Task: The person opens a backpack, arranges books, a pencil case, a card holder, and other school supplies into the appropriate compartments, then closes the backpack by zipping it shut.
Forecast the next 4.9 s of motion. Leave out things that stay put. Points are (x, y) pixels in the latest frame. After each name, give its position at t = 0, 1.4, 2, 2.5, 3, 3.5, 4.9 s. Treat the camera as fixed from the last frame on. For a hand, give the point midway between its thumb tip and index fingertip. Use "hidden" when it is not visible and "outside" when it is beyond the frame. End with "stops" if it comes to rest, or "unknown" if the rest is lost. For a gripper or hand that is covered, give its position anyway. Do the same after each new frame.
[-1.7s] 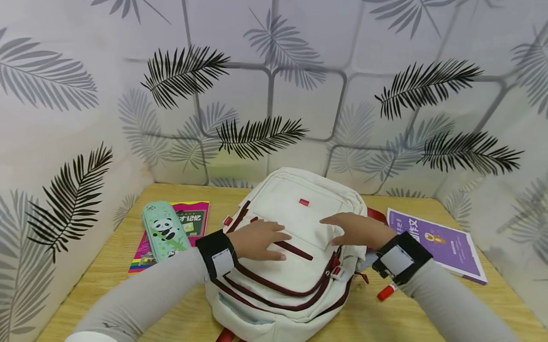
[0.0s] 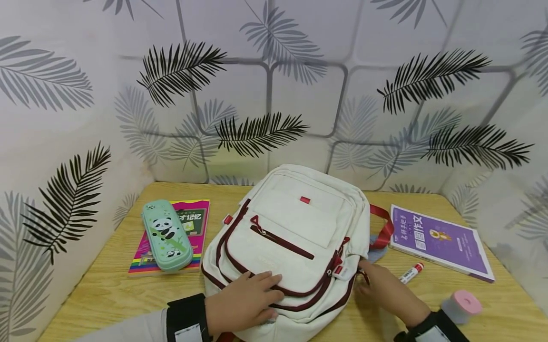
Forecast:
left hand: (281, 297) (269, 280) (270, 262) (272, 259) (271, 256) (269, 253) (293, 295)
right hand: (351, 269) (356, 272) (359, 273) (357, 276) (355, 279) (357, 280) (351, 282)

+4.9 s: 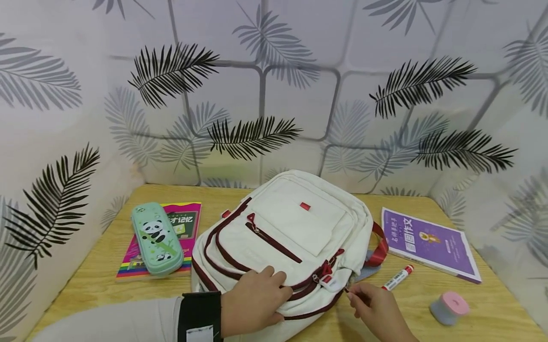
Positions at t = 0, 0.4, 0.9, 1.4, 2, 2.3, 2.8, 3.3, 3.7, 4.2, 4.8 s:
left hand: (284, 299) (282, 290) (281, 282) (281, 280) (289, 284) (289, 287) (282, 291) (286, 306) (289, 310) (278, 312) (270, 311)
right hand: (342, 285) (341, 292) (335, 296) (328, 305) (302, 315) (289, 312) (283, 308) (280, 310) (286, 314) (286, 299) (291, 301)

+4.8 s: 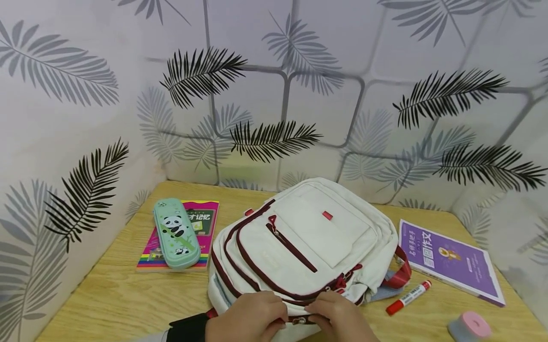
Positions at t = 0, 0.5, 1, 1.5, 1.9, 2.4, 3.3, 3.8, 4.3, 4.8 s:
left hand: (285, 314) (268, 311) (253, 300) (238, 288) (226, 277) (225, 270) (207, 287) (214, 306) (233, 307) (250, 308)
right hand: (306, 305) (307, 302) (310, 300) (311, 298) (317, 300) (331, 304) (338, 308) (350, 298) (364, 288) (372, 288)

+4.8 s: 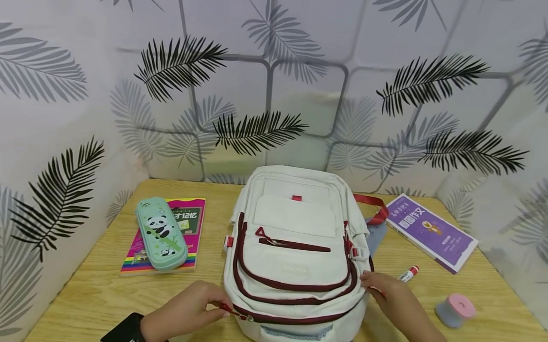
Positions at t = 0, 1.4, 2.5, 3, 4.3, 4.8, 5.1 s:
left hand: (237, 303) (229, 286) (218, 251) (223, 241) (225, 230) (245, 245) (248, 277)
right hand: (359, 277) (302, 300) (314, 286) (313, 289) (311, 300) (309, 307) (309, 309)

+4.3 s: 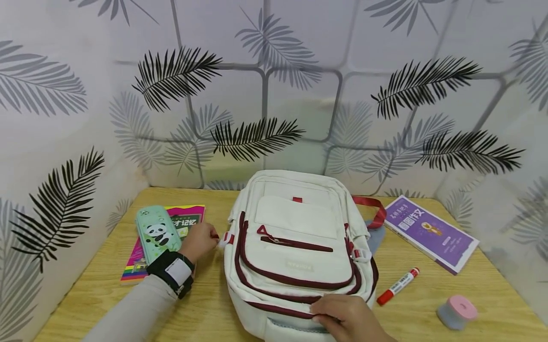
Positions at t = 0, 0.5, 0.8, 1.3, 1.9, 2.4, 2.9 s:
left hand: (224, 236) (243, 251) (247, 283) (249, 294) (250, 268) (252, 235) (256, 219)
right hand: (309, 305) (307, 312) (307, 314) (308, 316) (323, 299) (336, 249) (336, 235)

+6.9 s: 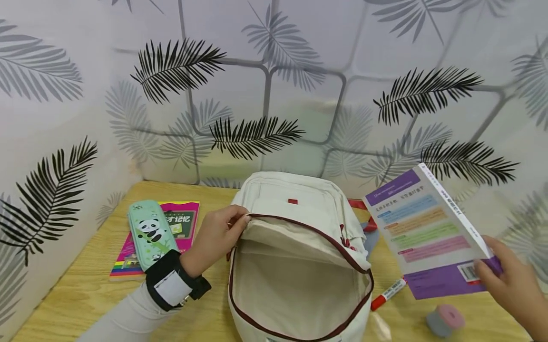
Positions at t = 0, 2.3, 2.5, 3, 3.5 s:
purple book: (428, 233) hidden (326, 280) (314, 263) (302, 255)
left hand: (254, 215) (251, 200) (251, 202) (253, 210) (255, 214)

